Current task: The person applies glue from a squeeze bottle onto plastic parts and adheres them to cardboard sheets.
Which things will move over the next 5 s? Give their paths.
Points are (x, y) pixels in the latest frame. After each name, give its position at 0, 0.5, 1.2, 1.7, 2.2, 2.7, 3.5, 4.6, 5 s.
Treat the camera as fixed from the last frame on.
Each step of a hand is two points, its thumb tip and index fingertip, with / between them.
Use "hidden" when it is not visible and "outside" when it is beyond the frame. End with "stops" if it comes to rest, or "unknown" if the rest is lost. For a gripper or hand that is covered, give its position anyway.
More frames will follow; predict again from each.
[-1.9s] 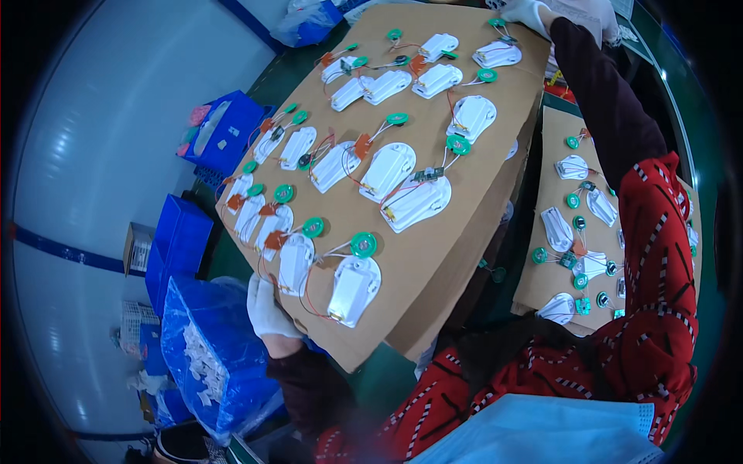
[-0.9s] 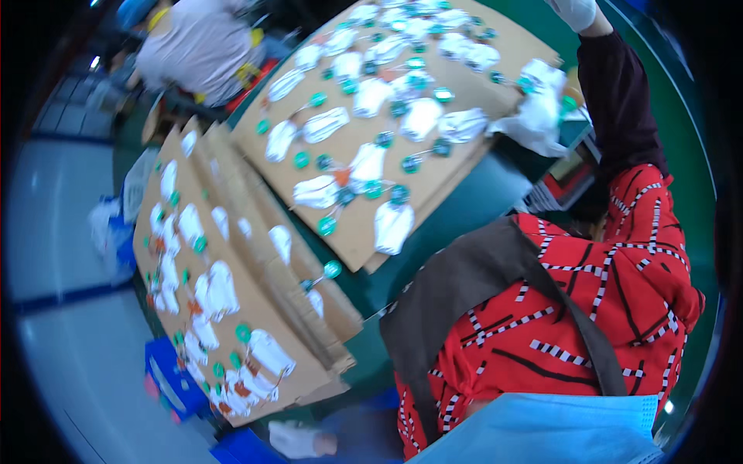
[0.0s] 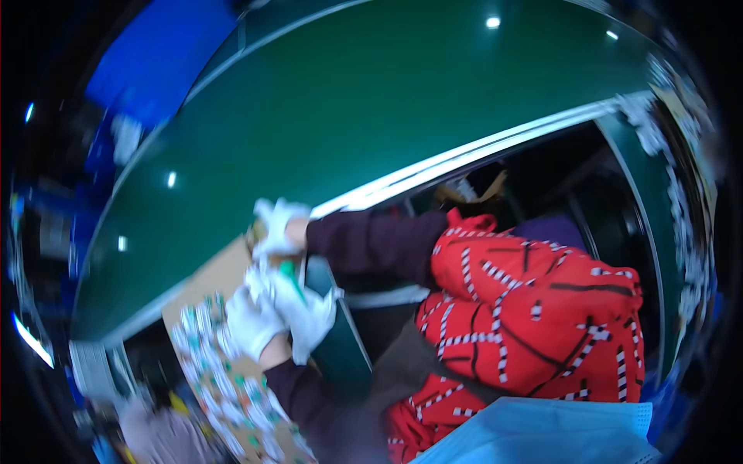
glue squeeze bottle with green nozzle: (267, 241) (283, 214) (332, 107) (215, 80) (111, 426) outside outside outside outside
white plastic part with green circuit board: (387, 405) (387, 405) (387, 405) (387, 405) (387, 405) outside (287, 455) (279, 458) (279, 448)
left hand: (262, 295)/(246, 290) (230, 286)/(222, 287) (182, 279)/(171, 272) (149, 336)/(142, 332) outside outside outside outside outside
right hand: (260, 259)/(263, 210) (254, 233)/(262, 201) (307, 118)/(295, 132) (241, 145)/(238, 161) (94, 307)/(94, 336) (162, 364)/(161, 372) (221, 458)/(218, 456) outside/(218, 463) outside

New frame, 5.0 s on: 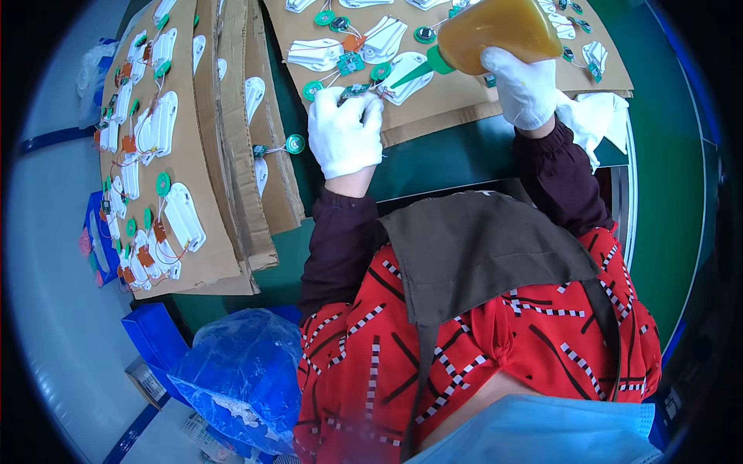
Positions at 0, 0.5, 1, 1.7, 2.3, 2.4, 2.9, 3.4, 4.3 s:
glue squeeze bottle with green nozzle: (497, 34) (485, 30) (485, 40) (500, 53) (488, 48) (495, 54) (504, 62) (500, 43) (498, 73)
left hand: (376, 106)/(369, 102) (381, 99)/(376, 96) (389, 96)/(379, 96) (391, 93)/(378, 97) (393, 95)/(381, 97) stops
right hand: (489, 50)/(494, 19) (471, 52)/(479, 20) (474, 65)/(477, 42) (486, 87)/(489, 43) (469, 80)/(479, 32) (471, 81)/(477, 34) (488, 91)/(489, 41) (485, 68)/(488, 37) (479, 100)/(487, 37)

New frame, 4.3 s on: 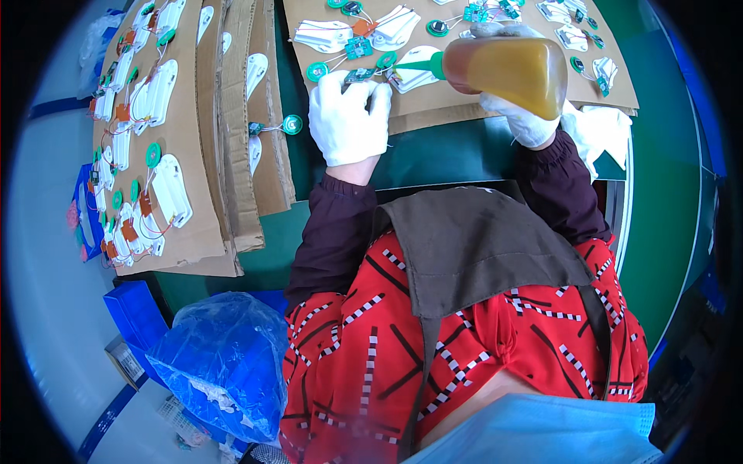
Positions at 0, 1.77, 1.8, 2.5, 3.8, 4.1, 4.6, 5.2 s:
glue squeeze bottle with green nozzle: (504, 72) (584, 42) (583, 40) outside (422, 7) outside (405, 11) (419, 16)
white plastic part with green circuit board: (416, 67) (439, 74) stops
white plastic part with orange circuit board: (323, 36) (329, 40) (330, 39) (347, 34) (348, 36) (352, 44) (348, 44) (353, 36)
left hand: (382, 89)/(372, 88) (316, 41)/(316, 25) (317, 42)/(316, 28) (329, 40)/(326, 47) (317, 40)/(312, 38) (318, 40)/(314, 36) (319, 42)/(313, 36) (323, 40)/(321, 37)
right hand: (478, 99)/(496, 31) (606, 54)/(577, 27) (606, 52)/(577, 25) outside (398, 53)/outside (387, 26)/outside (383, 48)/outside (422, 74)/outside

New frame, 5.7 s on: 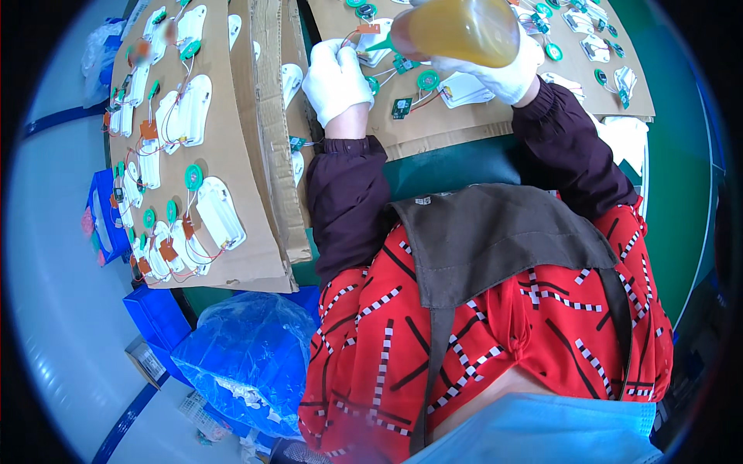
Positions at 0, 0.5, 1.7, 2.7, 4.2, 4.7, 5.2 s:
glue squeeze bottle with green nozzle: (454, 31) (454, 32) (656, 84) outside hidden outside outside
white plastic part with orange circuit board: (373, 42) (375, 43) (420, 47) stops
left hand: (345, 49)/(343, 45) (348, 48)/(348, 46) outside outside (352, 3)/(344, 1) (349, 5)/(338, 4) (347, 10)/(335, 8)
right hand: (442, 74)/outside (445, 63)/(445, 4) (672, 104)/(650, 64) outside outside outside outside

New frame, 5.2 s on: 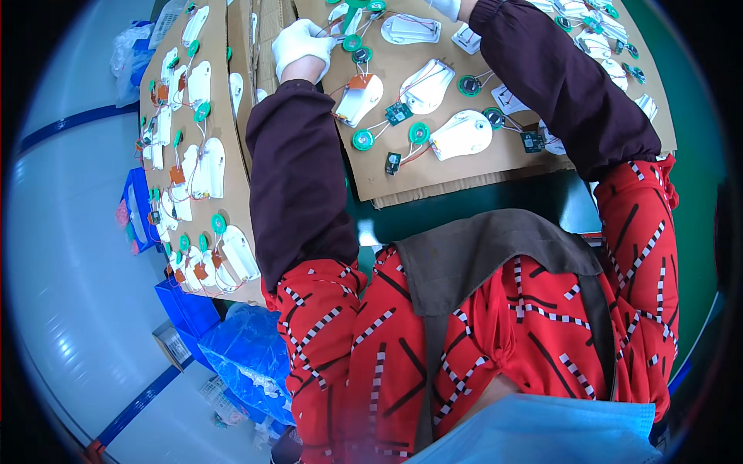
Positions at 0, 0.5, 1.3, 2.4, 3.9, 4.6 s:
glue squeeze bottle with green nozzle: (355, 5) (344, 4) (365, 7) (373, 9) outside outside
left hand: (331, 41)/(320, 39) (334, 41)/(324, 40) (335, 41)/(326, 39) (339, 44)/(330, 42) (312, 21)/(310, 21) (302, 22)/(306, 24)

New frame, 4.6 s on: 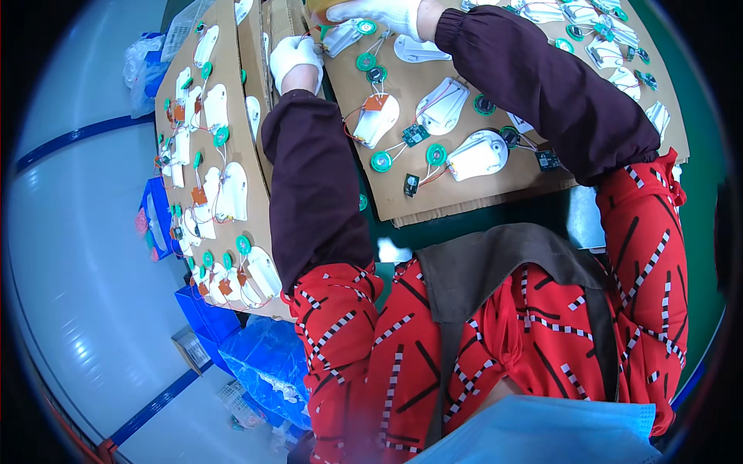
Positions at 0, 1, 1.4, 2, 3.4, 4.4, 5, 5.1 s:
glue squeeze bottle with green nozzle: (325, 9) (334, 23) (380, 20) (648, 121) (509, 72) (516, 74) (559, 85) (590, 80)
left hand: (308, 37)/(313, 38) (309, 39)/(308, 39) (311, 45)/(303, 36) (423, 88)/(419, 76) (439, 72)/(410, 55) (440, 81)/(410, 55) (447, 80)/(408, 57) (449, 83)/(406, 57)
right hand: (328, 17)/outside (337, 27)/outside outside (692, 145)/(651, 66) (492, 104)/(500, 30) (501, 103)/(507, 38) (537, 117)/(545, 56) (566, 103)/(584, 58)

